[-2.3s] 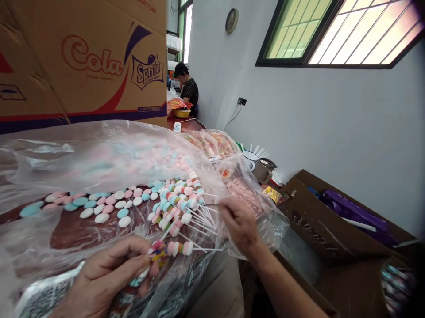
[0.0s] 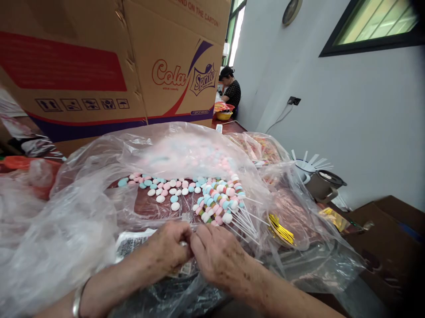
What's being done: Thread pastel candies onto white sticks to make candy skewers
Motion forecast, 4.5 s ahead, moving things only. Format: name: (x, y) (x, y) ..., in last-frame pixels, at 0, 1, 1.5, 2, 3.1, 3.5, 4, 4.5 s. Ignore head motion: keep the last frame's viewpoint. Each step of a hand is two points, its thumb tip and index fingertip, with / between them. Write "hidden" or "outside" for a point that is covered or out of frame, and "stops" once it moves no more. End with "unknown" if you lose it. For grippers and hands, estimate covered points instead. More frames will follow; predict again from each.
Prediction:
wrapped pastel candy skewer: (185, 263) (160, 218) hidden hidden hidden hidden hidden hidden
clear printed candy wrapper: hidden hidden (150, 252) (150, 252) (178, 236) (175, 240) (159, 246) (157, 250)
left hand: (190, 252)/(193, 251) (170, 225)/(174, 216) unknown
right hand: (197, 242)/(195, 247) (151, 244)/(159, 253) (181, 227)/(176, 227) (177, 223)/(170, 229) (217, 214)/(216, 216) (240, 217)/(235, 221) (247, 232)/(236, 225) (242, 236)/(230, 229)

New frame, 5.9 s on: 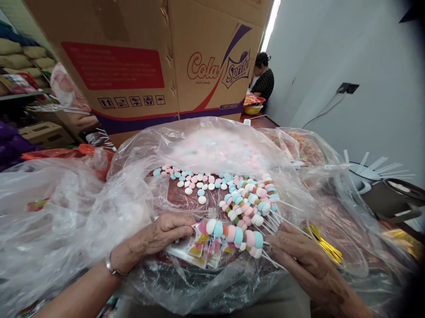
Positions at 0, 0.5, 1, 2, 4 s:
blue and pink candy skewer: (234, 234) (232, 239) (223, 244) (207, 247) (221, 251)
left hand: (194, 231)/(190, 243) (199, 234)/(200, 243) unknown
right hand: (272, 246)/(264, 255) (273, 248)/(272, 262) (263, 247)/(261, 263) (251, 258)/(255, 281) (240, 260)/(231, 275)

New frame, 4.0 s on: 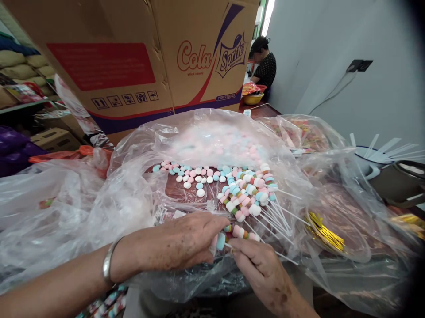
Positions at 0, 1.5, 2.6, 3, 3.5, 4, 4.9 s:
blue and pink candy skewer: (216, 240) (204, 212) (201, 211) (194, 202) (189, 198) (194, 227) (192, 253)
clear printed candy wrapper: hidden (201, 207) (198, 207) (192, 200) (189, 198) (195, 227) (194, 252)
right hand: (235, 248)/(226, 262) (215, 244)/(215, 261) (220, 241)/(214, 254) (219, 243)/(215, 256) (224, 234)/(217, 251) (245, 239)/(236, 250) (227, 227)/(227, 231)

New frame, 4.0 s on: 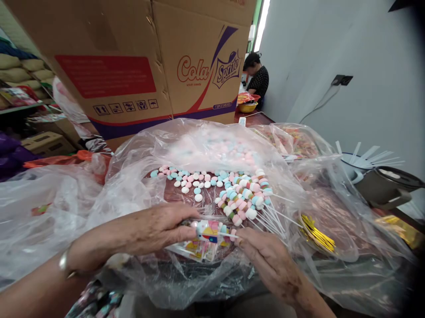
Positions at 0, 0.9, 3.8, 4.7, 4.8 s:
blue and pink candy skewer: (193, 230) (191, 256) (183, 227) (182, 233) (191, 234)
clear printed candy wrapper: (195, 231) (193, 255) (184, 226) (183, 232) (192, 233)
gold twist tie: hidden hidden hidden (340, 203) (327, 200)
left hand: (198, 229)/(204, 228) (215, 229)/(208, 242) (199, 212)/(192, 221) (201, 214)/(194, 221) (207, 216)/(199, 222)
right hand: (242, 240)/(234, 253) (225, 229)/(225, 234) (321, 222)/(306, 213) (345, 214)/(335, 214) (321, 208)/(314, 206)

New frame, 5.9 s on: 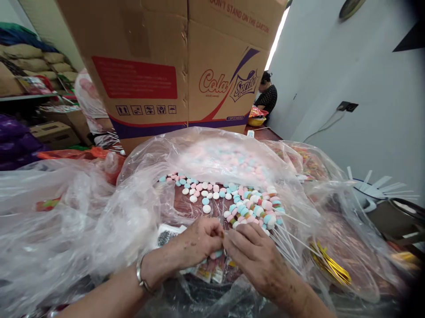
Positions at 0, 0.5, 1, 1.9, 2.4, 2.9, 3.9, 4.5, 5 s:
blue and pink candy skewer: (210, 255) (211, 227) (213, 201) (177, 216) hidden hidden hidden hidden hidden
clear printed candy wrapper: (210, 255) (211, 228) (213, 203) (176, 218) hidden hidden hidden hidden hidden
clear printed candy wrapper: hidden hidden (193, 249) (193, 249) (193, 249) (193, 249) (201, 250) (210, 249) (207, 252)
left hand: (228, 248)/(225, 248) (220, 235)/(225, 243) (196, 185)/(214, 202) (176, 238)/(177, 221) unknown
right hand: (232, 252)/(222, 247) (236, 235)/(229, 239) (227, 220)/(224, 230) (183, 257)/(180, 255) (205, 232)/(202, 227) (206, 226)/(200, 233) (218, 242)/(214, 248) (237, 241)/(237, 262) (282, 245)/(277, 248)

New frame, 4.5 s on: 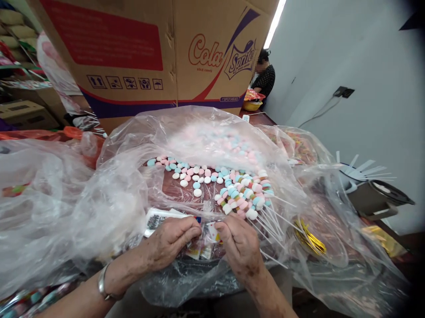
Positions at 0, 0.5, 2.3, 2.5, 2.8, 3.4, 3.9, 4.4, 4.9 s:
pink and white candy skewer: hidden hidden (220, 239) (219, 238) (218, 237) (214, 242) (206, 236) (201, 246) (201, 241)
clear printed candy wrapper: (201, 230) (198, 233) (197, 240) (197, 238) (198, 235) (193, 235) (190, 235) (191, 243) (193, 239)
left hand: (197, 229)/(195, 242) (194, 224)/(193, 239) (204, 254)/(207, 246) unknown
right hand: (225, 222)/(225, 240) (269, 224)/(264, 227) (252, 235)/(245, 240) (251, 236)/(246, 245) (251, 237)/(246, 248) (236, 241)/(234, 255) (238, 233)/(233, 243) (231, 242)/(227, 253) (226, 237)/(226, 254)

